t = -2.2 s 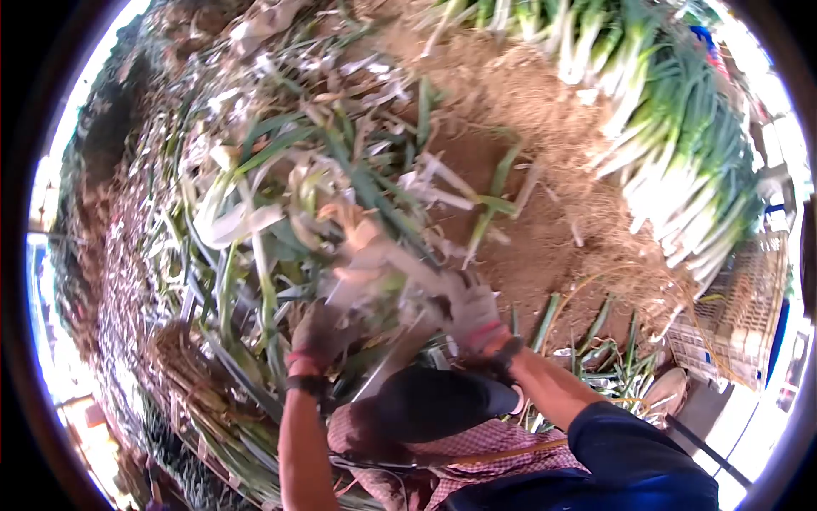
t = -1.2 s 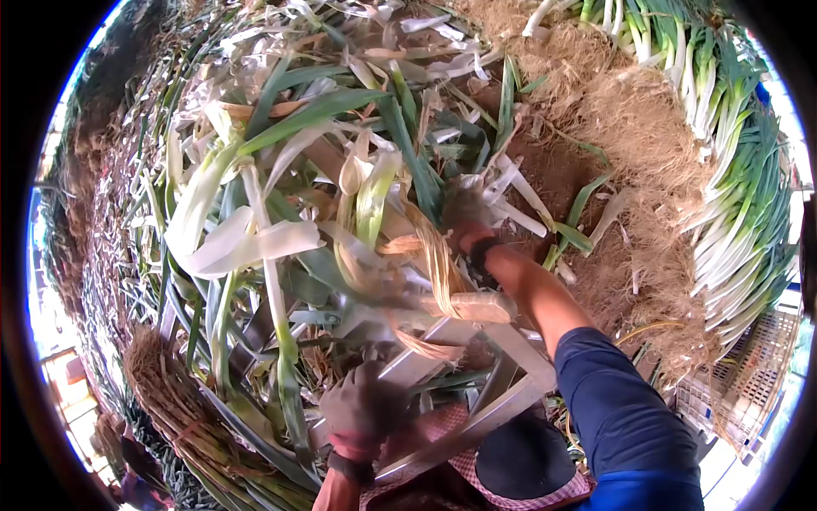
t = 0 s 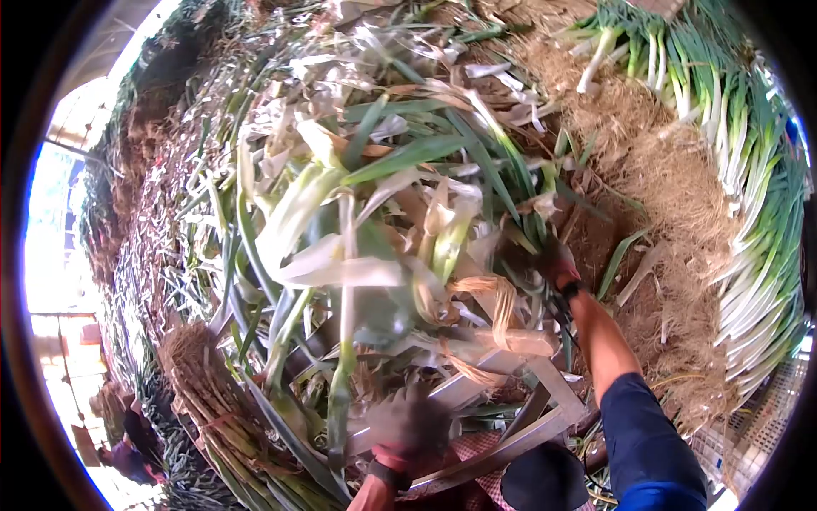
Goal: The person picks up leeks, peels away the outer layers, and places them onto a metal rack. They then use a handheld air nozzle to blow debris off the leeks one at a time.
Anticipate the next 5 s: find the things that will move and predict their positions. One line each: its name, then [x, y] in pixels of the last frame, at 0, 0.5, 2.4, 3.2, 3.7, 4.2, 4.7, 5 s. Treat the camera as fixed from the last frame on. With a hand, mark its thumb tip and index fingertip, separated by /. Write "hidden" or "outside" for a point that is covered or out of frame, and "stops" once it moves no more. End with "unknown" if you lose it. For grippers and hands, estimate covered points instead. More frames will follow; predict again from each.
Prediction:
handful of leek leaves and peelings: [517, 192] [543, 190] [255, 240] hidden hidden hidden hidden hidden
left hand: [436, 406]/[423, 389] [440, 396]/[419, 389] [353, 495]/[325, 461] outside outside outside outside outside
right hand: [526, 253]/[540, 230] [542, 172]/[548, 165] [235, 341]/[233, 185] unknown

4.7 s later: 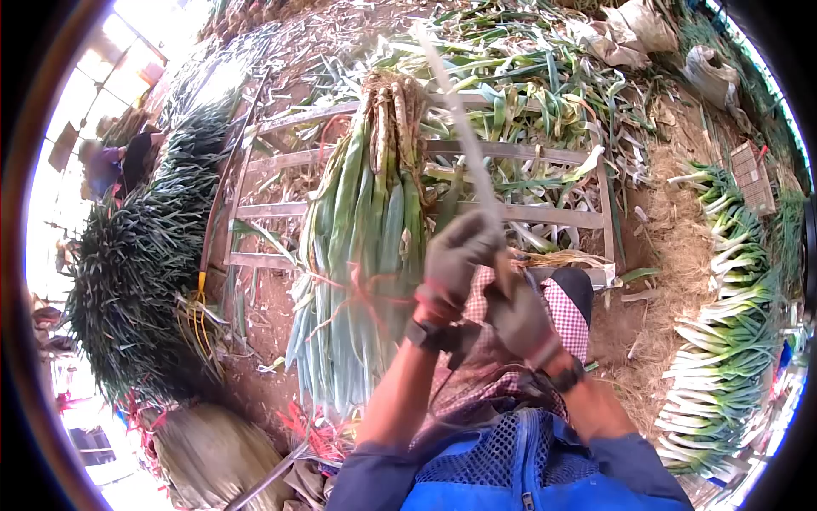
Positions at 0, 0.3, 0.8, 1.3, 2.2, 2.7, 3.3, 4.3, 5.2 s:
long knife with wooden handle: [483, 185] [493, 295] [471, 365] [583, 292] [692, 321] [694, 322] hidden hidden hidden
black air nozzle with hose: [527, 278] [527, 278] [527, 278] [527, 278] [527, 278] [529, 297] [525, 286] [454, 257] [401, 166]
slender leek: hidden hidden hidden hidden hidden hidden hidden [398, 194] [375, 181]
left hand: [488, 223]/[492, 212] [479, 276]/[490, 264] [416, 320]/[425, 334] [550, 262]/[552, 251] [431, 292]/[430, 286] [491, 285]/[488, 277] [513, 329]/[515, 319] [475, 285]/[479, 272] [385, 206]/[370, 198]
right hand: [494, 283]/[488, 274] [569, 376]/[559, 371] [547, 408]/[546, 418] [651, 399]/[634, 382] [722, 319]/[735, 319] [559, 365]/[565, 357] [550, 320]/[552, 307] [475, 320]/[488, 264] [404, 190]/[412, 153]

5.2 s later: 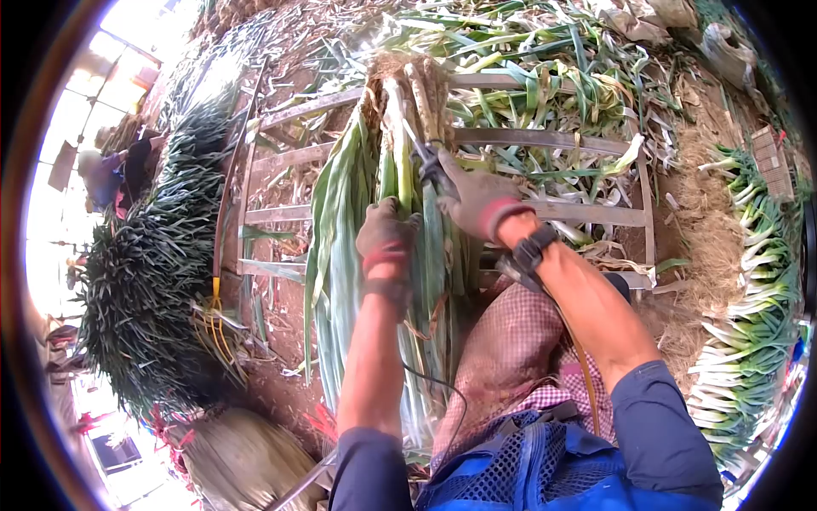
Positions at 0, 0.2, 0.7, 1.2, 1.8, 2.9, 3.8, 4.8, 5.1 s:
black air nozzle with hose: [428, 161] [416, 136] [475, 251] [508, 285] [575, 244] [436, 240] [454, 230] [438, 189] [452, 215]
slender leek: [405, 189] [407, 186] [421, 214] [495, 303] [558, 294] [557, 262] stops
leek with white stalk: hidden hidden hidden hidden hidden [400, 228] [426, 231] [436, 259] [456, 275]
left hand: [416, 214]/[397, 204] [418, 214]/[396, 203] [432, 246]/[412, 242] [494, 335]/[480, 325] [556, 272]/[554, 244] [414, 259]/[399, 251] [435, 265]/[424, 257] [446, 279]/[428, 274] [469, 293]/[453, 284]
right hand: [441, 200]/[446, 151] [429, 166]/[429, 120] [515, 314]/[507, 254] [550, 350]/[552, 292] [593, 304]/[607, 253] [461, 290]/[455, 234] [482, 284]/[479, 227] [461, 234]/[462, 181] [487, 271]/[487, 208]

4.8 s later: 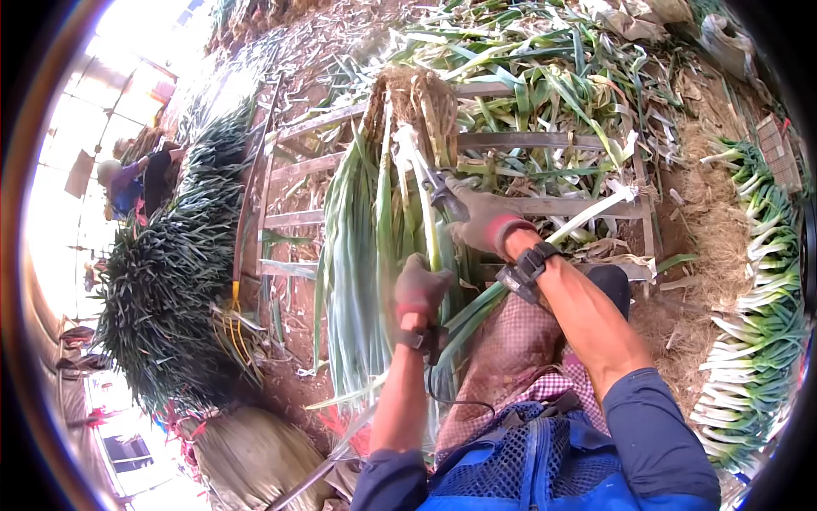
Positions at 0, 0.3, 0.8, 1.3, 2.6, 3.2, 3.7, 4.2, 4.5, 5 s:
black air nozzle with hose: [440, 192] [457, 220] [572, 212] [553, 238] [449, 214] [457, 195] [524, 286] [529, 269] [509, 284] [510, 287]
leek with white stalk: [433, 249] [450, 264] [544, 274] [531, 253] [535, 232] stops
leeks with loose outer skin: hidden hidden hidden hidden [422, 214] [431, 206] [477, 240] [464, 221] [464, 223] [460, 229]
left hand: [444, 270]/[428, 266] [464, 281]/[451, 274] [529, 309]/[512, 299] [515, 283]/[510, 278] [431, 231]/[416, 227] [446, 232]/[426, 234] [481, 261]/[477, 252] [455, 236]/[457, 232] [459, 235]/[457, 229] [446, 228]/[446, 223]
right hand: [453, 224]/[454, 178] [476, 256]/[476, 201] [568, 239]/[583, 194] [562, 281]/[567, 227] [464, 248]/[460, 197] [470, 229]/[467, 178] [534, 335]/[537, 275] [537, 316]/[542, 260] [527, 320]/[524, 264] [526, 330]/[522, 274]

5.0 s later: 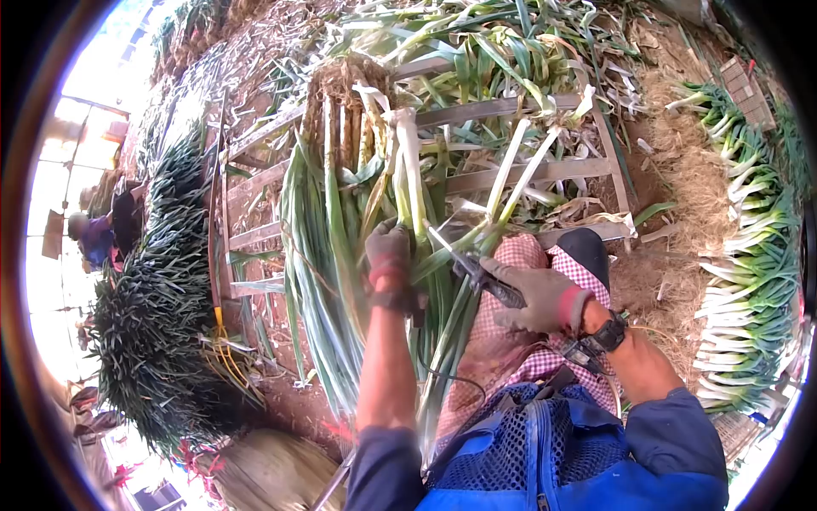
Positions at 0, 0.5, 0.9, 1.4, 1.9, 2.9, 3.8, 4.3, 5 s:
black air nozzle with hose: [475, 271] [440, 171] [495, 232] [576, 231] [575, 220] [587, 249] [441, 177] [427, 147] [478, 239]
leeks with loose outer skin: [414, 217] [414, 205] [435, 208] [516, 209] [502, 200] [516, 176] stops
stripped leek leaves: hidden hidden hidden [433, 205] [434, 232] [443, 78] hidden hidden hidden
thick leek: hidden hidden hidden [407, 187] [407, 187] [407, 187] [402, 167] [412, 185] [424, 217]
left hand: [401, 219]/[402, 213] [401, 219]/[400, 215] [427, 218]/[426, 218] [518, 229]/[514, 227] [480, 189]/[470, 185] [443, 94]/[424, 107] [418, 188]/[397, 177] [433, 205]/[420, 193] [438, 244]/[429, 220]
right hand: [500, 314]/[486, 255] [457, 202]/[455, 156] [516, 277]/[501, 219] [581, 276]/[583, 219] [577, 267]/[588, 211] [585, 305]/[595, 240] [468, 209]/[449, 163] [451, 176]/[440, 134] [517, 288]/[496, 230]

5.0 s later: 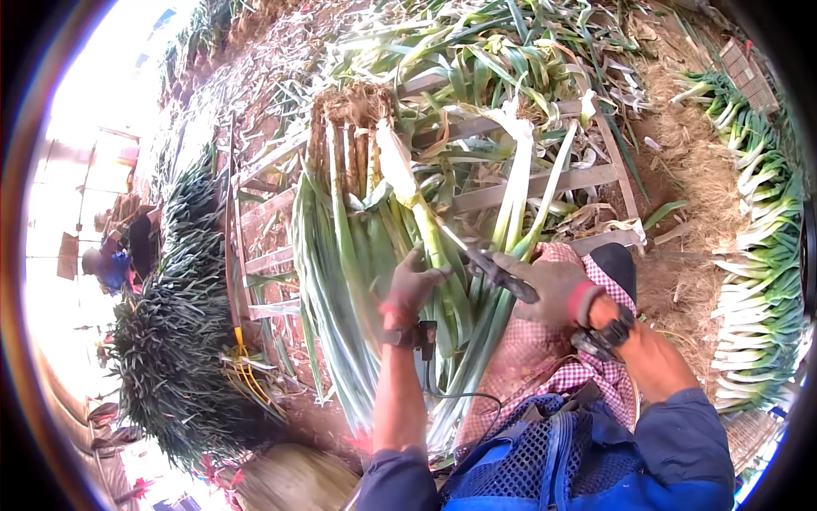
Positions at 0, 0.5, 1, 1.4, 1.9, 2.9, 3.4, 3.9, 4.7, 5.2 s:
black air nozzle with hose: [483, 262] [519, 295] [485, 200] [482, 204] [532, 234] [469, 281] [434, 274] [444, 290] stops
thick leek: [430, 240] [464, 255] [467, 248] [471, 248] [497, 252] [465, 256] stops
leek with brownish stalk: hidden hidden hidden hidden [402, 221] [400, 257] [396, 250] [397, 252] [398, 258] [398, 259]
left hand: [445, 266]/[436, 242] [476, 269]/[464, 249] [481, 271]/[469, 255] [482, 271]/[471, 253] [522, 298]/[510, 277] [419, 279]/[403, 270] [418, 264]/[396, 270] [419, 262]/[401, 274] [415, 271]/[401, 280] [419, 273]/[403, 281]
right hand: [523, 308]/[501, 251] [549, 336]/[535, 279] [504, 233]/[495, 180] [500, 246]/[497, 190] [541, 278]/[535, 214] [496, 327]/[480, 264] [465, 314]/[448, 258] [481, 331]/[460, 271] [480, 338]/[456, 279] [481, 331]/[457, 279]

